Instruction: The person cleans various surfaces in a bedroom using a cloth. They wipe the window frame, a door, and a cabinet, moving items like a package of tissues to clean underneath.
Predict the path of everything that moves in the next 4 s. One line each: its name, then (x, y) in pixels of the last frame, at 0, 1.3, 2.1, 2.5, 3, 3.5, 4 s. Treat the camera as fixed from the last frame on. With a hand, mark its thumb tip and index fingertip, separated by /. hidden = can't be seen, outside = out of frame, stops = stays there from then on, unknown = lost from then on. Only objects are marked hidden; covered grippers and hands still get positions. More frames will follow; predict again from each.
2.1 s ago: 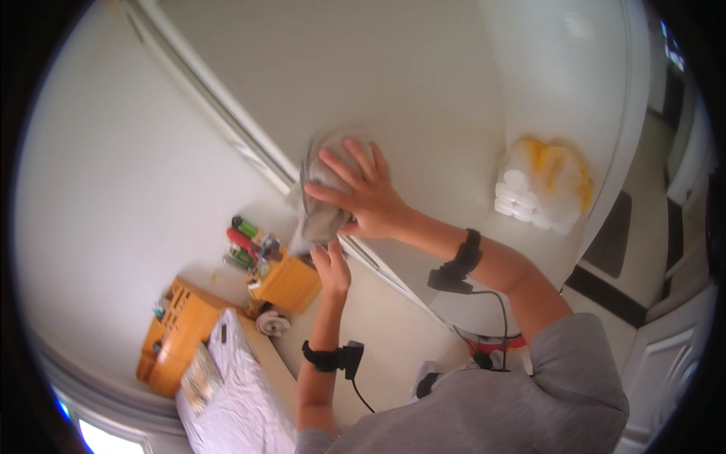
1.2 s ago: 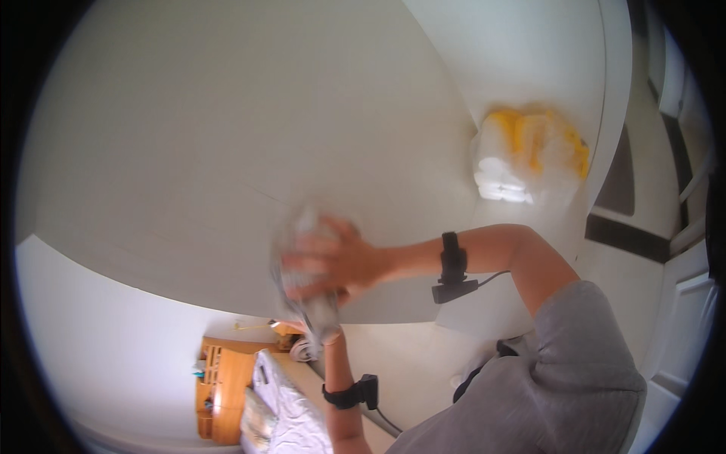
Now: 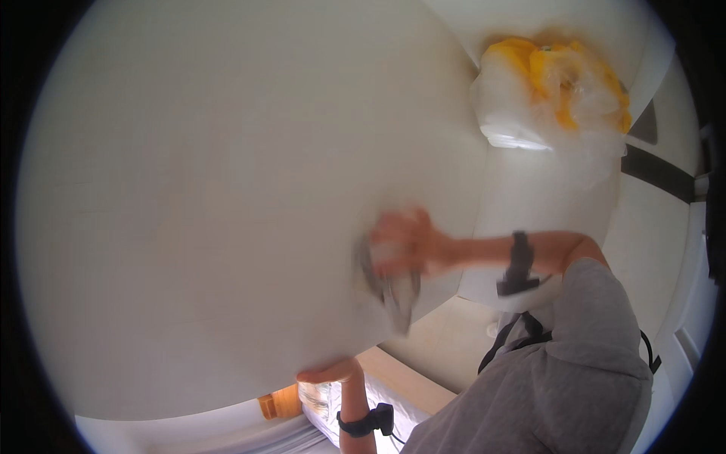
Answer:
grey cleaning cloth: (388, 270) (152, 30) hidden hidden (51, 232) hidden (440, 84)
left hand: (297, 375)/(295, 346) (334, 314)/(291, 288) (269, 341)/(222, 308) (260, 329)/(215, 303) (257, 305)/(223, 280) (257, 334)/(229, 298) (237, 306)/(215, 286)
right hand: (398, 264)/(378, 257) (149, 72)/(166, 37) unknown

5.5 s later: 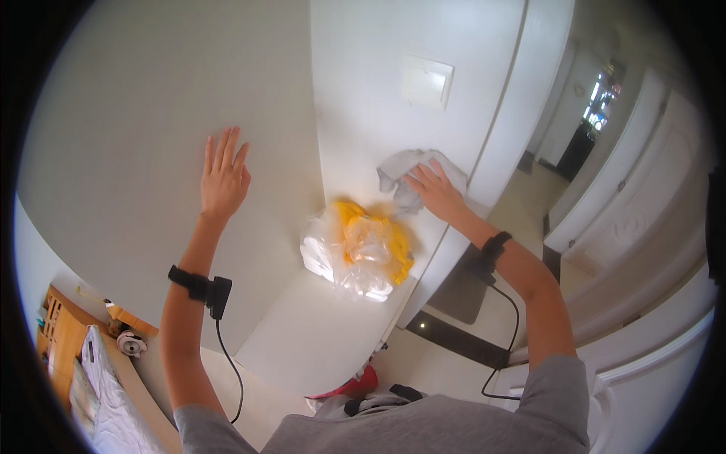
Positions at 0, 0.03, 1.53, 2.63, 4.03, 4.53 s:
grey cleaning cloth: (415, 178) (413, 170) (466, 170) (365, 19) (367, 162) (419, 132)
left hand: (243, 166)/(247, 144) (244, 163)/(247, 140) (255, 160)/(255, 131) (257, 163)/(258, 134) (258, 166)/(260, 140) (252, 163)/(253, 136)
right hand: (425, 188)/(408, 175) (420, 179)/(402, 166) (475, 191)/(463, 169) (365, 40)/(355, 11) (376, 176)/(362, 162) (425, 162)/(418, 137)

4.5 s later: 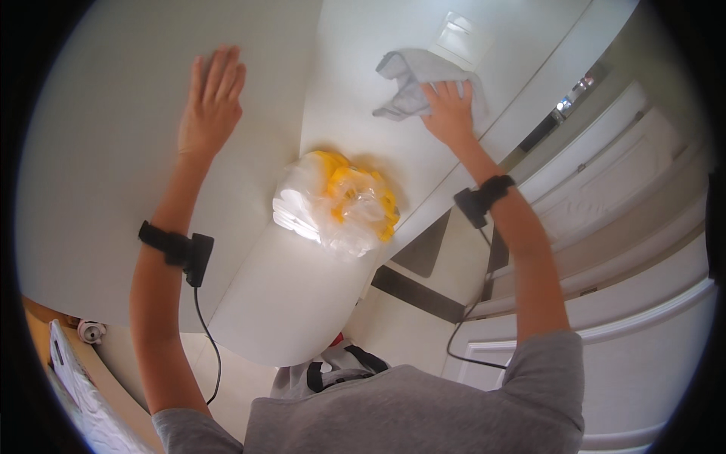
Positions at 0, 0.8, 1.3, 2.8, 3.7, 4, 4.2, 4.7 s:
grey cleaning cloth: (425, 85) (492, 97) (382, 269) (275, 265) (285, 339) (263, 353) stops
left hand: (231, 99)/(238, 65) (236, 138)/(241, 106) (237, 325)/(219, 331) (245, 337)/(227, 349) (255, 349)/(237, 343) (231, 331)/(239, 325) (223, 325)/(237, 319) (223, 325)/(242, 315)
right hand: (426, 116)/(424, 90) (489, 112)/(491, 83) (402, 280)/(396, 265) (280, 271)/(270, 255) (295, 340)/(292, 319) (267, 349)/(265, 320) stops

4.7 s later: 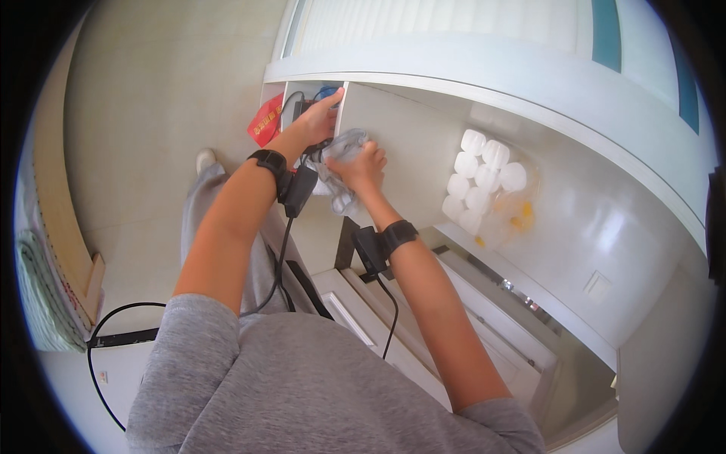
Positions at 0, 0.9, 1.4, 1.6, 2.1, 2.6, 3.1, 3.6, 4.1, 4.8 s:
grey cleaning cloth: (344, 166) (333, 138) (371, 224) (393, 211) (408, 217) (354, 214) (374, 220) (399, 190) (459, 178) (459, 178)
yellow plastic package of toilet rolls: (491, 188) (491, 188) (491, 188) (491, 188) (491, 188) (491, 188) (491, 188) (497, 189) (486, 172) (500, 188)
left hand: (342, 89)/(354, 106) (301, 108)/(309, 115) (350, 118)/(337, 123) (341, 113)/(329, 119) (322, 104)/(299, 109) (314, 102)/(289, 106) (348, 118)/(337, 93) (375, 167)/(395, 151) (497, 207)/(494, 186) (525, 220)/(519, 210)
right hand: (327, 163)/(366, 146) (340, 128)/(364, 121) (380, 212)/(392, 208) (402, 197)/(409, 196) (405, 200)/(413, 193) (334, 198)/(345, 181) (429, 227)/(428, 218) (508, 229)/(504, 225) (499, 219)/(495, 216) (521, 188)/(529, 178)

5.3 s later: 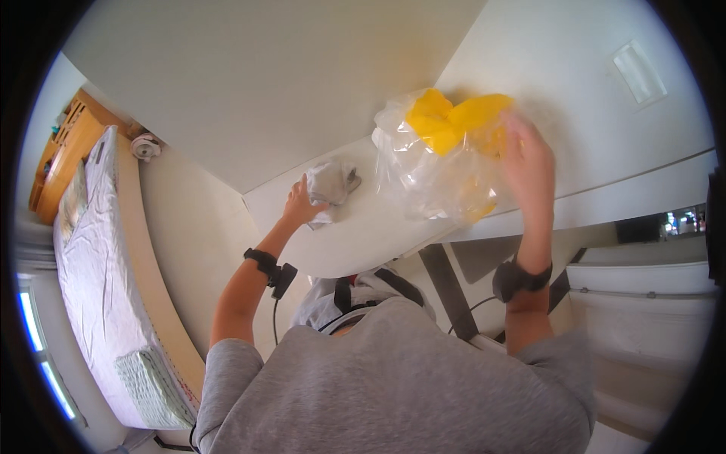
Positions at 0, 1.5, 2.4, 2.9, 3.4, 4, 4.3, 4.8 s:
grey cleaning cloth: (330, 188) (686, 229) (507, 125) (480, 221) (421, 270) (420, 258) (427, 231) (463, 187)
yellow plastic package of toilet rolls: (442, 153) (516, 141) (347, 173) (329, 210) (370, 205) (369, 190) (371, 164) (355, 174)
left hand: (326, 205)/(306, 173) (469, 213)/(513, 167) (123, 150)/(136, 126) (201, 169)/(223, 162) (322, 177)/(335, 183) (329, 153)/(327, 155) (352, 141)/(356, 139) (254, 152)/(267, 148)

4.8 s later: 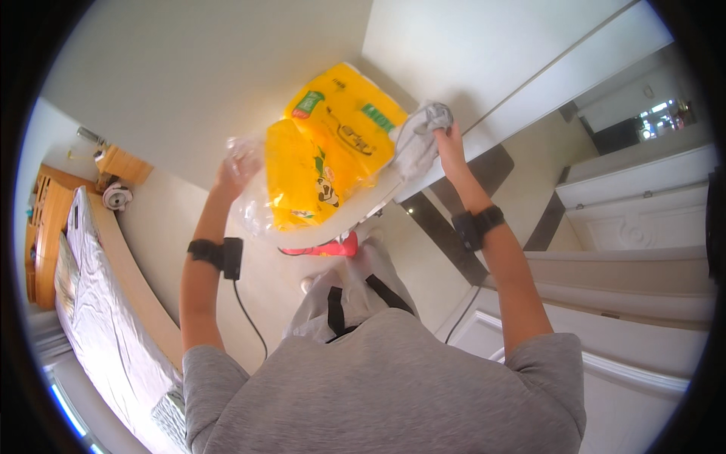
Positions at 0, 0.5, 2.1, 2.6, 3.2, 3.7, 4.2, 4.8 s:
grey cleaning cloth: (421, 138) (385, 134) (234, 260) (320, 167) (265, 183) (284, 225) (306, 225) (372, 143)
yellow plastic package of toilet rolls: (327, 150) (292, 173) (301, 187) (309, 186) (310, 193) (317, 180) (322, 175) (308, 169)
left hand: (234, 152)/(245, 146) (203, 239)/(222, 232) (232, 268)/(235, 272) (241, 253)/(237, 254) (212, 255)/(220, 261) (231, 275)/(238, 279) (237, 279)/(229, 290) (322, 166)/(317, 143)
right hand: (433, 127)/(434, 118) (385, 144)/(390, 119) (248, 253)/(230, 259) (322, 160)/(304, 162) (266, 171)/(252, 172) (294, 236)/(281, 235) (315, 228)/(305, 217) (371, 161)/(365, 136)

